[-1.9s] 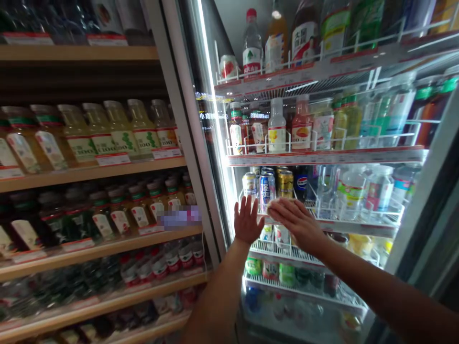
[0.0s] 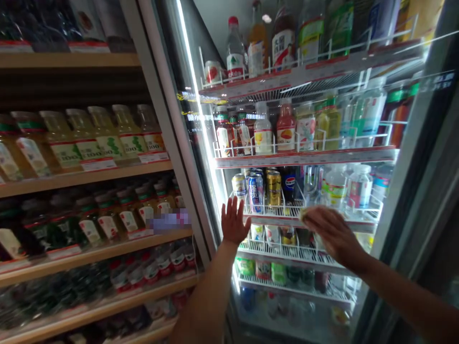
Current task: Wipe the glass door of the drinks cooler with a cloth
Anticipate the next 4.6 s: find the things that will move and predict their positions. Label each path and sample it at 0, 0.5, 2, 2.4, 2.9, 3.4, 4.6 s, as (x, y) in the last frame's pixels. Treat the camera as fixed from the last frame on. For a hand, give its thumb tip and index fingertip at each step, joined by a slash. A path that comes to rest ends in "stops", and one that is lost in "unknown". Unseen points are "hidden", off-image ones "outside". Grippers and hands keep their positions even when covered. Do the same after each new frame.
small beige cloth: (308, 215) (334, 218) (260, 207) (239, 192) (229, 191) (230, 200) (270, 165)
left hand: (249, 216)/(243, 202) (250, 217)/(243, 201) (274, 237)/(274, 220) (238, 204)/(245, 192) (228, 206)/(232, 194) (232, 215)/(233, 201) (272, 189)/(281, 172)
right hand: (322, 228)/(308, 218) (353, 230)/(338, 221) (275, 224)/(268, 208) (298, 230)/(299, 213) stops

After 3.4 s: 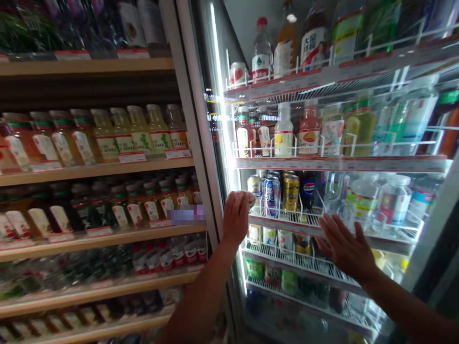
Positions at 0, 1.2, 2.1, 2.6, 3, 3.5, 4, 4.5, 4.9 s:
small beige cloth: (246, 200) (291, 167) (267, 172) (319, 197) (291, 189) (307, 234) (286, 218) (245, 196) (257, 230)
left hand: (247, 215)/(250, 201) (292, 192)/(303, 175) (271, 189)/(280, 172) (312, 210)/(332, 200) (287, 205)/(302, 195) (295, 229)/(315, 228) (276, 226)/(293, 226) (246, 213)/(253, 203) (251, 229)/(261, 223)
right hand: (316, 239)/(319, 221) (317, 237)/(320, 220) (343, 232)/(353, 214) (351, 232)/(365, 215) stops

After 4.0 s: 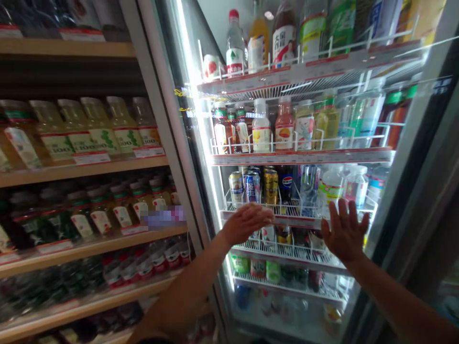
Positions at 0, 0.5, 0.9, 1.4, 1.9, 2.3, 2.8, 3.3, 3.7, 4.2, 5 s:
small beige cloth: (265, 212) (225, 194) (238, 226) (230, 211) (230, 189) (238, 198) (247, 180) (271, 174) (239, 185) (240, 190) (287, 190)
left hand: (256, 221)/(271, 219) (227, 211)/(233, 200) (233, 226)/(242, 219) (228, 220)/(235, 210) (231, 208)/(237, 196) (235, 211)/(243, 201) (249, 203)/(257, 190) (272, 200)/(285, 185) (243, 206)/(253, 192) (243, 212)/(251, 199) (283, 211)/(297, 196)

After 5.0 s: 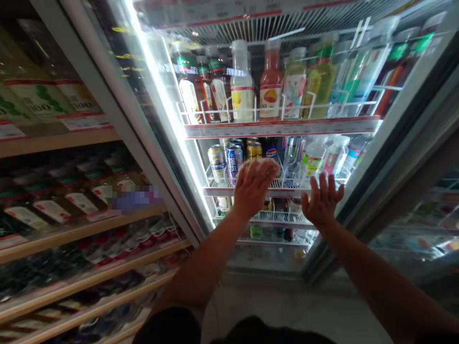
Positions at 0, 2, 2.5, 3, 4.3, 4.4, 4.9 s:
small beige cloth: (269, 168) hidden hidden hidden outside outside hidden
glass cooler door: (276, 132) (276, 129) (278, 145) (278, 294) hidden hidden hidden
left hand: (264, 189)/(279, 175) (391, 218)/(372, 212) outside/(457, 333) unknown

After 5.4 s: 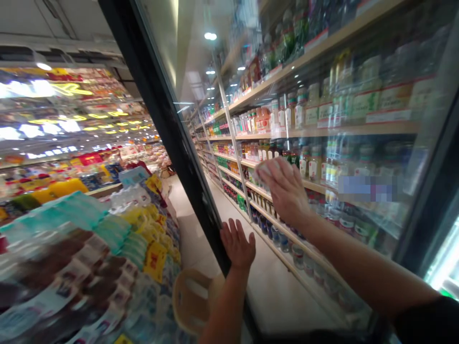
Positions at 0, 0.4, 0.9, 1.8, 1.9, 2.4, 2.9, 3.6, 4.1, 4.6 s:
small beige cloth: (267, 169) (274, 182) (299, 160) (299, 172) (285, 210) (294, 195) (275, 207) (240, 188) (241, 116) (280, 120)
glass cooler door: (290, 153) (283, 157) (284, 157) (266, 158) (268, 157) (279, 155) (270, 158) (255, 150) (256, 140) (257, 142)
left hand: (250, 232)/(237, 222) (251, 230)/(238, 218) (251, 230)/(237, 217) (255, 232)/(243, 219) (262, 231)/(257, 217) (268, 221)/(262, 205) (260, 226)/(253, 208) (257, 218)/(248, 207) (256, 213)/(250, 204) (259, 207)/(257, 194)
right hand: (269, 192)/(258, 177) (279, 202)/(267, 186) (299, 189)/(296, 168) (304, 194)/(296, 175) (298, 213)/(283, 199) (305, 205)/(292, 190) (285, 224)/(267, 215) (254, 190)/(234, 185) (246, 150)/(228, 136) (278, 154)/(267, 134)

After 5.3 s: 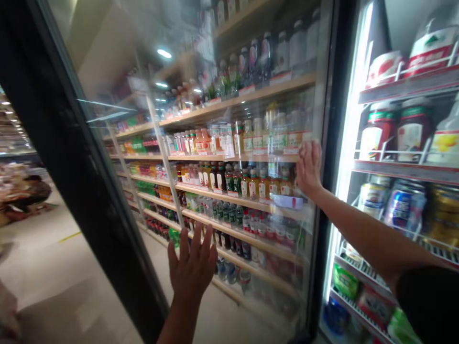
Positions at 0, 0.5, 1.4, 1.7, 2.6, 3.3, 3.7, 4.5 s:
small beige cloth: (306, 149) (239, 188) (232, 221) (221, 111) (254, 210) (253, 235) (279, 227) (185, 243)
glass cooler door: (204, 167) (211, 170) (223, 174) (222, 172) (210, 167) (210, 169) (218, 171) (227, 172)
right hand: (297, 168)/(305, 148) (246, 203)/(231, 190) (243, 225)/(227, 220) (215, 138)/(217, 108) (258, 224)/(249, 213) (262, 236)/(261, 221) (280, 223)/(288, 207) (196, 250)/(181, 241)

